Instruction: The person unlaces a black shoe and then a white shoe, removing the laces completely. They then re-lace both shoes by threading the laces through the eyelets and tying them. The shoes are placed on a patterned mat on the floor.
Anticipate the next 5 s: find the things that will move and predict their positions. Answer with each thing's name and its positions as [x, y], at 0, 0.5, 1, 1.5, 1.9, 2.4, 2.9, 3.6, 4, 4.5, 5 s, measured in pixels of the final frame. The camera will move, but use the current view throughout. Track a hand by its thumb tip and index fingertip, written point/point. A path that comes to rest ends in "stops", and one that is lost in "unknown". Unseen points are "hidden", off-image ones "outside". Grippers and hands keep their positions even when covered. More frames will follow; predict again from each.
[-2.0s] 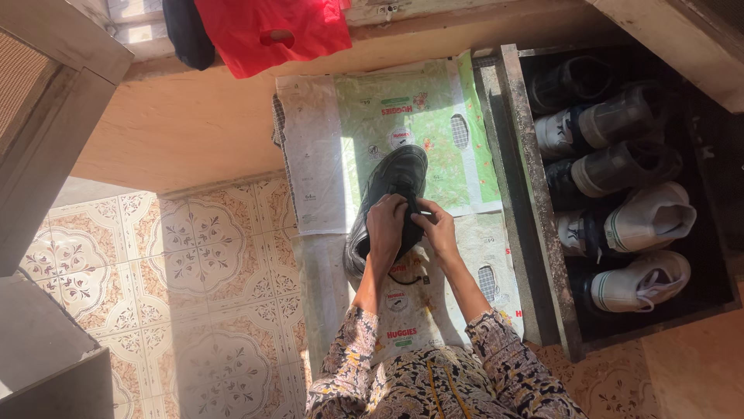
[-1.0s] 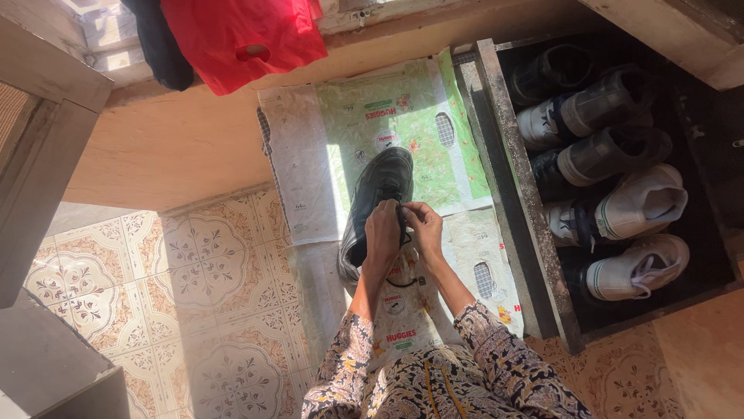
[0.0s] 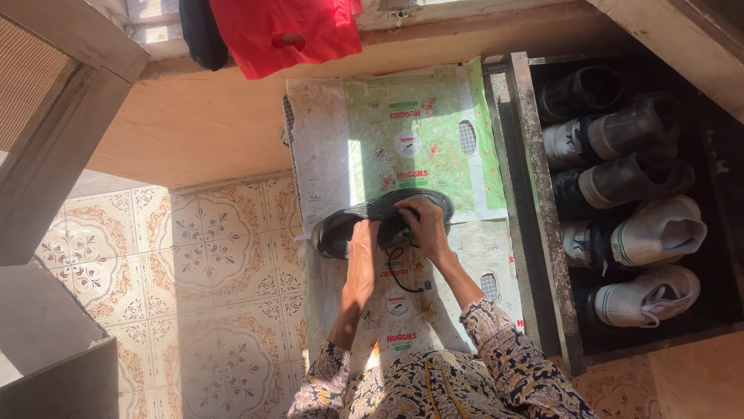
black shoelace: [395, 236] [397, 242] [392, 234] [394, 235] [400, 236] [402, 225] stops
left hand: [372, 235]/[376, 224] [382, 221]/[391, 223] [325, 242]/[332, 235] [302, 228]/[313, 230] [379, 229]/[373, 233] [391, 208]/[390, 218] [401, 211]/[397, 222] [396, 214]/[394, 207] [399, 210]/[398, 201] [388, 228]/[384, 222] [383, 223]/[382, 229]
right hand: [402, 212]/[399, 204] [395, 220]/[395, 207] [433, 186]/[412, 192] [431, 197]/[414, 196] [415, 226]/[417, 216] [409, 211]/[412, 207] [418, 205]/[414, 210] [419, 206]/[415, 211] [423, 203]/[421, 205] [412, 210]/[412, 203] [421, 204]/[422, 199]

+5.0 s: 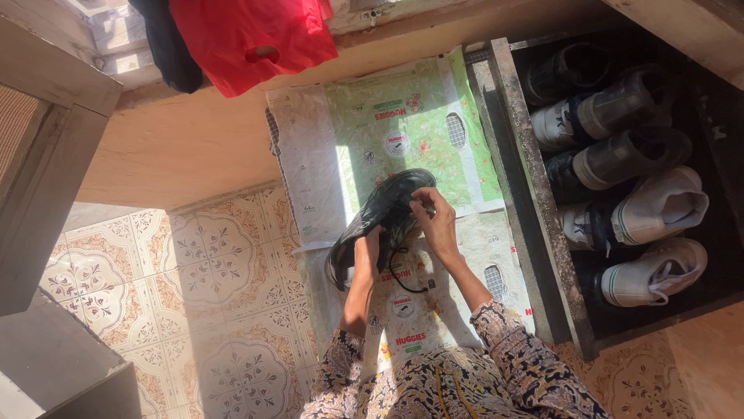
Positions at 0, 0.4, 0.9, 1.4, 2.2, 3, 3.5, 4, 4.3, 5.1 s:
black leather shoe: [380, 220] [379, 220] [375, 222] [377, 218] [371, 218] [359, 225] stops
black shoelace: [395, 230] [391, 233] [392, 232] [395, 228] [389, 229] [361, 238] [360, 242] [365, 244] [367, 241] [380, 227]
left hand: [378, 226]/[378, 231] [385, 222]/[379, 216] [384, 232]/[374, 233] [387, 216]/[382, 219] [366, 234]/[363, 240] [336, 246]/[340, 226] [338, 250]/[342, 228] [356, 273]/[356, 249] [362, 258]/[360, 247] [373, 226]/[374, 226]
right hand: [413, 204]/[414, 198] [391, 221]/[395, 216] [399, 210]/[398, 213] [409, 208]/[407, 216] [404, 220]/[417, 190] [372, 248]/[367, 226] [368, 250]/[361, 232] [370, 248]/[368, 254] [376, 238]/[371, 246] [391, 242]/[391, 217]

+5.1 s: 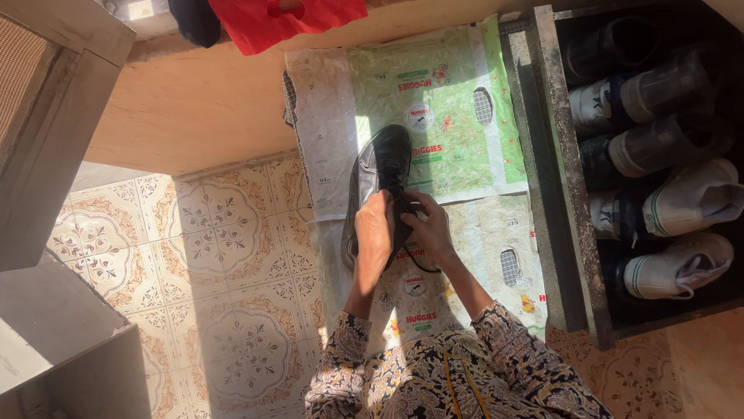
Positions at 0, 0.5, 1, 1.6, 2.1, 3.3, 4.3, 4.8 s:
black leather shoe: [379, 196] [380, 195] [381, 195] [389, 189] [388, 189] [388, 193] [393, 194] [395, 194]
black shoelace: [396, 200] [406, 205] [401, 199] [412, 201] [399, 201] [388, 207] [401, 205] [402, 209]
left hand: [389, 199]/[390, 199] [401, 211]/[402, 201] [391, 213]/[396, 203] [378, 220]/[368, 210] [384, 210]/[384, 205] [323, 251]/[327, 249] [387, 213]/[389, 206] [392, 222]/[393, 216]
right hand: [404, 218]/[406, 192] [406, 221]/[404, 193] [422, 188]/[418, 185] [591, 159]/[592, 161] [401, 181]/[399, 174] [416, 158]/[401, 160] [401, 221]/[408, 204] [402, 226]/[408, 208]

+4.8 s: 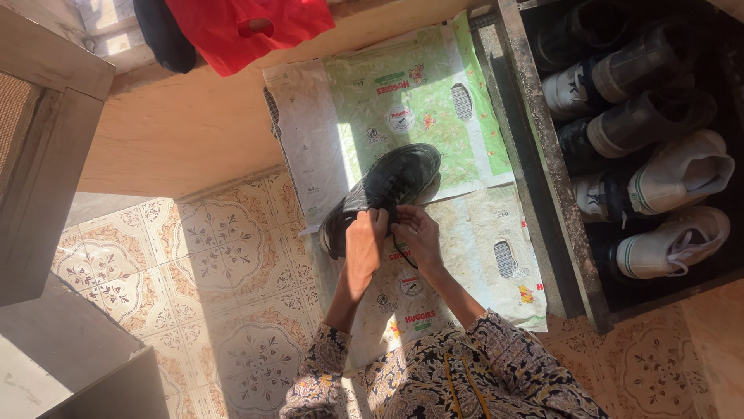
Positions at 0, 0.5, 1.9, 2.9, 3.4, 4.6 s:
black shoelace: [392, 212] [389, 207] [380, 210] [378, 202] [370, 208] [379, 197]
left hand: [381, 226]/[382, 220] [384, 223]/[381, 217] [361, 208]/[359, 200] [374, 202]/[376, 200] [331, 208]/[340, 205] [369, 199]/[366, 199]
right hand: [394, 228]/[398, 210] [395, 225]/[394, 211] [391, 197]/[383, 193] [386, 196]/[384, 185] [402, 188]/[398, 166] [380, 191]/[372, 184]

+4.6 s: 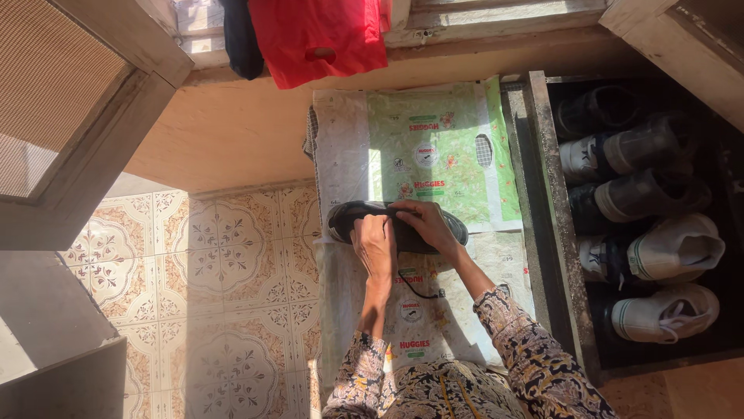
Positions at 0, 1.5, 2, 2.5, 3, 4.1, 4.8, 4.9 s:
black leather shoe: [398, 226] [436, 210] stops
black shoelace: [398, 219] [422, 226] [422, 214] [423, 199] [424, 194] [430, 198] [436, 206] [437, 208]
left hand: [389, 219]/[387, 218] [406, 228]/[399, 227] [393, 213]/[397, 211] [431, 217]/[434, 215] [428, 195]/[418, 190] [425, 221]/[443, 204] [421, 197]/[422, 215] [401, 195]/[402, 205]
right hand: [400, 215]/[393, 207] [448, 227]/[450, 212] [466, 225]/[483, 240] [417, 190]/[421, 178] [437, 209]/[434, 203] [441, 194]/[439, 203] [468, 184]/[458, 194] [476, 178]/[481, 196]

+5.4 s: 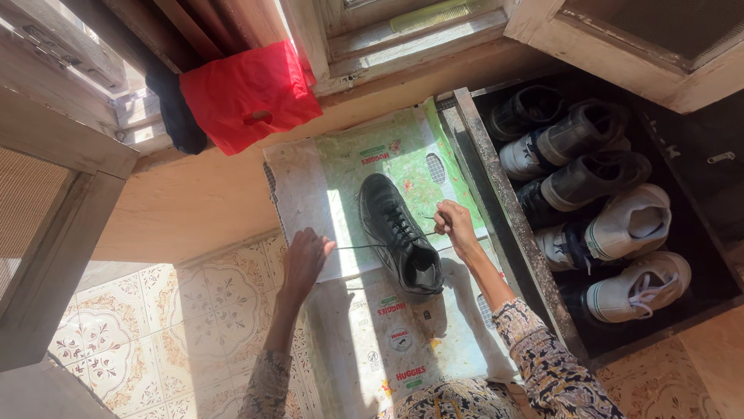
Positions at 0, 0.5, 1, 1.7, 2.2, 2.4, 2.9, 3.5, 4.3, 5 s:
black leather shoe: [399, 234] [399, 234] [399, 234] [399, 234] [399, 234] [399, 234] [399, 234] [399, 234] [399, 234] [476, 110]
black shoelace: [401, 236] [393, 236] [402, 231] [398, 226] [403, 232] [404, 230] [401, 231] [403, 233] [407, 228] [485, 99]
left hand: [335, 247]/[324, 247] [381, 241]/[380, 239] [403, 244]/[406, 237] [408, 240]/[406, 237] [404, 236]/[402, 238] [403, 233]/[400, 233] [403, 242]/[401, 236] [408, 243]/[406, 242] [417, 268]/[390, 250] [438, 105]/[454, 87]
right hand: [439, 204]/[448, 217] [411, 234]/[403, 242] [415, 225]/[406, 228] [376, 210]/[380, 206] [412, 248]/[410, 235] [410, 242]/[410, 235] [409, 240]/[408, 233] [412, 237]/[407, 232] [420, 221]/[434, 195] [510, 255]/[537, 226]

